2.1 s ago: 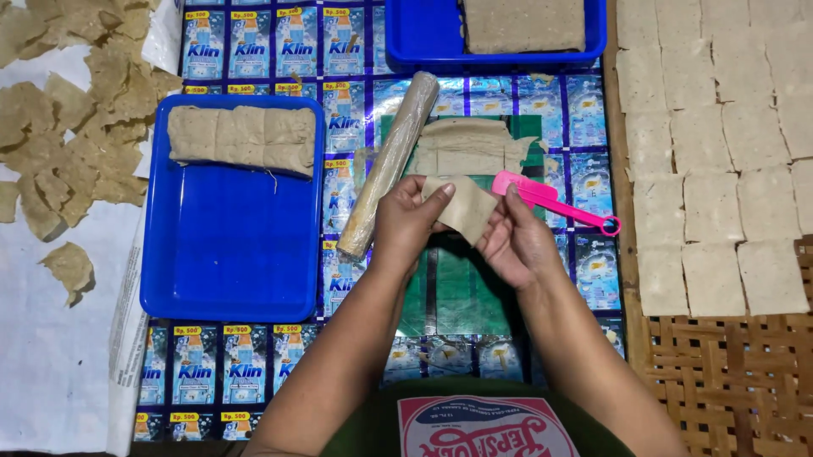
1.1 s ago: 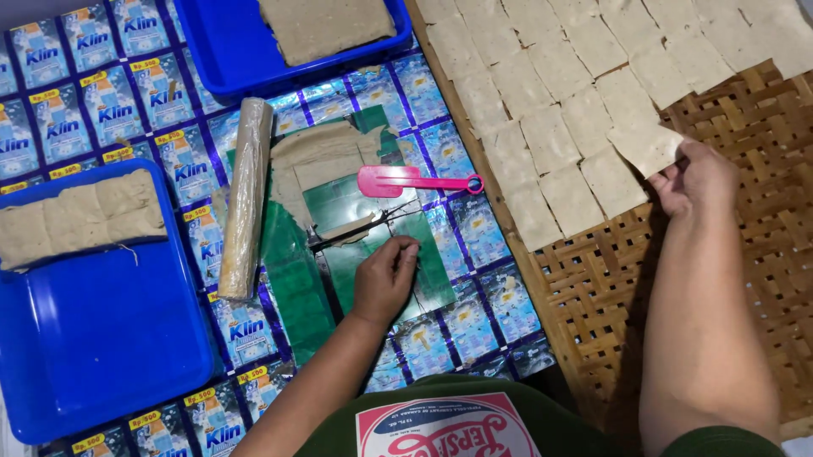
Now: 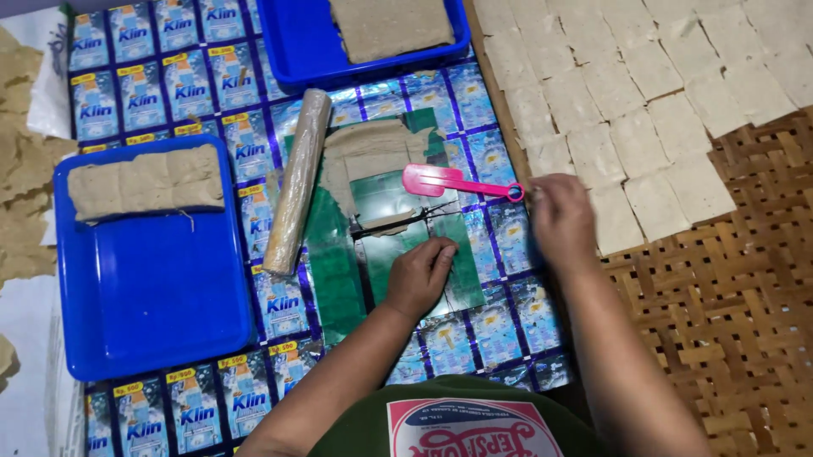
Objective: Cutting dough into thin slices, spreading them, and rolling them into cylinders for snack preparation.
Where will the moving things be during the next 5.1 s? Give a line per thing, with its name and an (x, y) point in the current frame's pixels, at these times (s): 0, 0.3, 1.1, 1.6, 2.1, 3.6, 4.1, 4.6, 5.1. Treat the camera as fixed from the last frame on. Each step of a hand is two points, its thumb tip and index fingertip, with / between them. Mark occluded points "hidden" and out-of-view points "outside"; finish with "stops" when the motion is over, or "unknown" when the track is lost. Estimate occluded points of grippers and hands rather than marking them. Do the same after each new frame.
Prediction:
plastic-wrapped wooden rolling pin: (297, 182) (297, 182) (297, 182) (297, 182) (297, 182) (297, 182) (281, 171) (358, 164) (363, 169)
pink plastic spatula: (460, 185) (447, 184) (400, 181) (417, 202) (373, 178) (380, 182) (397, 199) (357, 269) (357, 269)
left hand: (452, 250)/(457, 248) (419, 249)/(427, 242) (351, 211)/(318, 186) (339, 222)/(316, 188) (336, 221)/(314, 189) (305, 173)/(307, 146) (299, 197)/(257, 162) (367, 182)/(367, 136) (323, 128)/(322, 155)
right hand: (541, 196)/(531, 187) (466, 209)/(466, 194) (413, 207)/(412, 189) (447, 192)/(418, 196) (387, 198)/(374, 178) (407, 205)/(383, 176) (424, 219)/(397, 191) (386, 121)/(408, 122) (393, 132)/(408, 141)

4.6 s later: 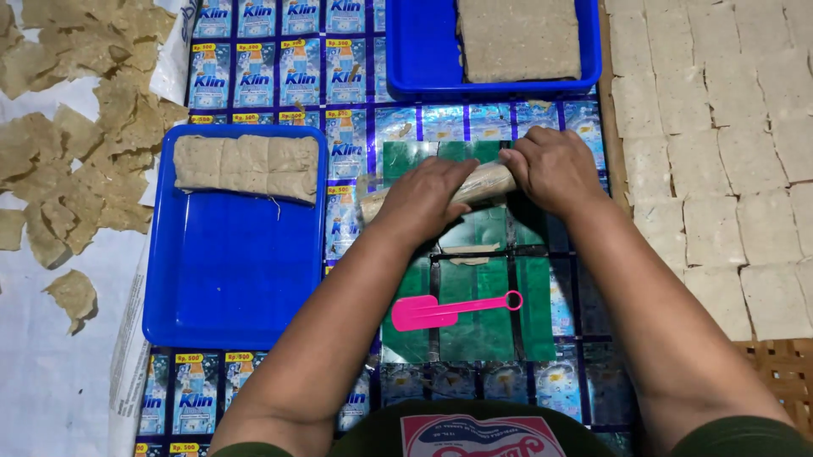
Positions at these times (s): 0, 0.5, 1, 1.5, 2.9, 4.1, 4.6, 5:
plastic-wrapped wooden rolling pin: (455, 189) (454, 191) (454, 191) (449, 218) (443, 234) (444, 187) (447, 237) (447, 239)
ragged sheet of dough: (467, 180) (465, 172) (462, 164) (459, 182) (451, 194) (458, 213) (455, 197) (455, 202)
left hand: (463, 212)/(474, 164) (427, 147)/(416, 171) (417, 160)/(413, 134) (423, 206)/(410, 175) (415, 235)/(407, 202) (411, 145)/(387, 103) (420, 251)/(413, 214) (424, 243)/(412, 208)
right hand: (501, 154)/(521, 156) (499, 161)/(509, 171) (502, 167)/(514, 126) (488, 222)/(510, 179) (485, 238)/(503, 200) (482, 140)/(497, 100) (486, 253)/(507, 210) (488, 250)/(510, 206)

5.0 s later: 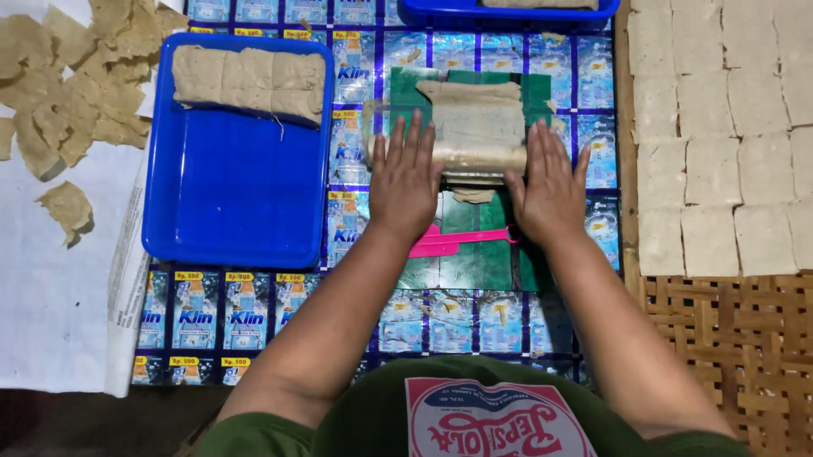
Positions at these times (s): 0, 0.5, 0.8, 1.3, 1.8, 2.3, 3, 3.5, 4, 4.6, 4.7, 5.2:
plastic-wrapped wooden rolling pin: (467, 156) (471, 179) (393, 140) stops
pink plastic spatula: (457, 239) (461, 255) (473, 275) (532, 227) (529, 212) (527, 159) (466, 222) (460, 196) (484, 157) (610, 155) (610, 147) (580, 135)
left hand: (442, 163)/(432, 126) (445, 211)/(423, 174) (383, 180)/(358, 168) (392, 212)/(376, 178) (395, 209)/(379, 178) (394, 209)/(379, 176) (390, 210)/(373, 178) (391, 209)/(373, 177) (393, 211)/(376, 178) (387, 208)/(369, 173) (387, 209)/(369, 174) (390, 209)/(375, 177)
right hand: (506, 175)/(533, 129) (452, 277)/(455, 243) (473, 294)/(474, 259) (530, 238)/(540, 229) (527, 222)/(535, 213) (524, 168)/(531, 162) (463, 235)/(473, 223) (456, 209)/(465, 198) (476, 167)/(474, 153) (592, 155)/(599, 156) (593, 144)/(596, 145) (567, 135)/(569, 140)

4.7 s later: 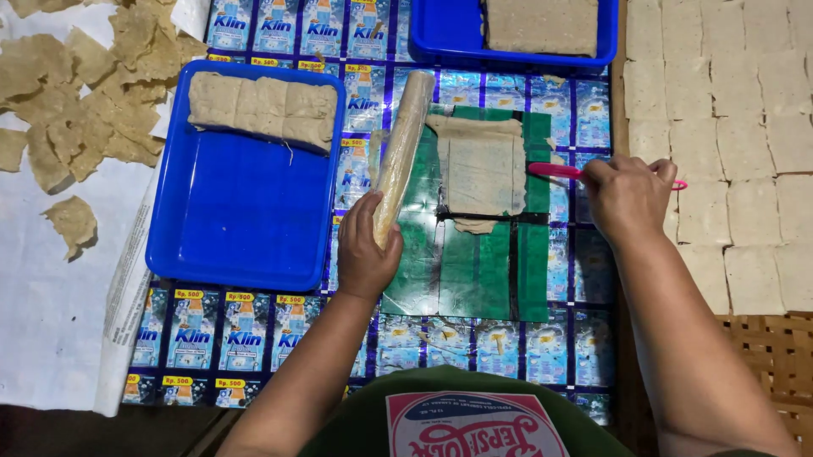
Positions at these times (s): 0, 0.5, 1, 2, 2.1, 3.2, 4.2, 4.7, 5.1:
pink plastic spatula: (602, 178) (575, 166) (530, 163) (565, 212) (558, 213) (583, 243) (533, 243) (529, 234) (546, 210)
right hand: (586, 174)/(589, 176) (563, 165)/(565, 170) (512, 168)/(517, 167) (556, 218)/(554, 215) (549, 218)/(547, 215) (565, 233)/(567, 218) (528, 249)/(542, 240) (526, 238)/(536, 232) (545, 214)/(556, 207)

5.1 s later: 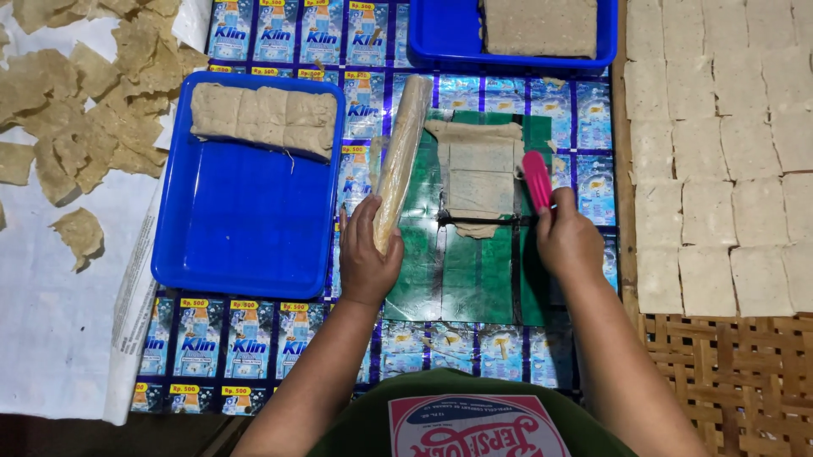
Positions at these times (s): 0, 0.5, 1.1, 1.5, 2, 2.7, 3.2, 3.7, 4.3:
pink plastic spatula: (546, 209) (582, 228) (568, 206) (568, 212) (552, 200) stops
thin rectangular dough slice: (481, 190) (481, 190) (486, 187) (467, 175) (472, 186) (689, 250) outside outside outside
left hand: (396, 232)/(380, 202) (396, 231)/(402, 212) (521, 224)/(498, 185) (479, 180)/(466, 174) (477, 175)/(469, 173) (576, 265)/(569, 254) (583, 281)/(586, 274) stops
right hand: (544, 213)/(555, 206) (572, 236)/(559, 223) (554, 202)/(551, 207) (546, 218)/(547, 205) (517, 186)/(493, 183) (727, 234)/(709, 228) outside outside outside

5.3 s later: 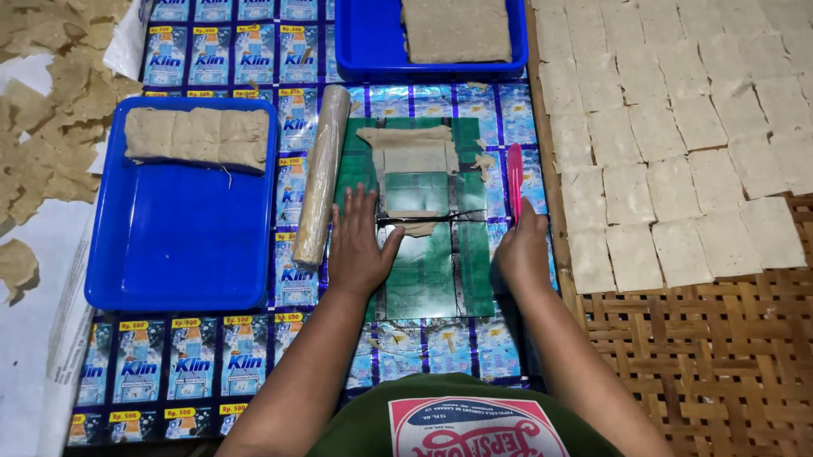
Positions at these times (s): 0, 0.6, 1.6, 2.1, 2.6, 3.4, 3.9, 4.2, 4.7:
pink plastic spatula: (518, 206) (474, 202) (488, 176) (472, 180) (458, 182) (415, 187) (414, 153) (431, 162) (388, 202)
small dough scrap: (414, 225) (414, 225) (414, 225) (414, 225) (384, 194) hidden hidden hidden hidden
black tape strip: (415, 220) (415, 220) (412, 222) (424, 252) (423, 248) hidden hidden hidden hidden
left hand: (404, 227)/(373, 193) (398, 227)/(364, 190) (381, 227)/(380, 224) (400, 262)/(398, 261) (404, 262)/(399, 257) (401, 256)/(399, 254) (402, 257)/(391, 263) (402, 255)/(389, 262) (342, 227)/(356, 249)
right hand: (514, 232)/(524, 201) (464, 217)/(468, 192) (487, 184)/(478, 170) (476, 177)/(466, 181) (455, 184)/(446, 179) (420, 203)/(408, 183) (420, 168)/(401, 138) (433, 179)/(417, 153) (382, 226)/(373, 188)

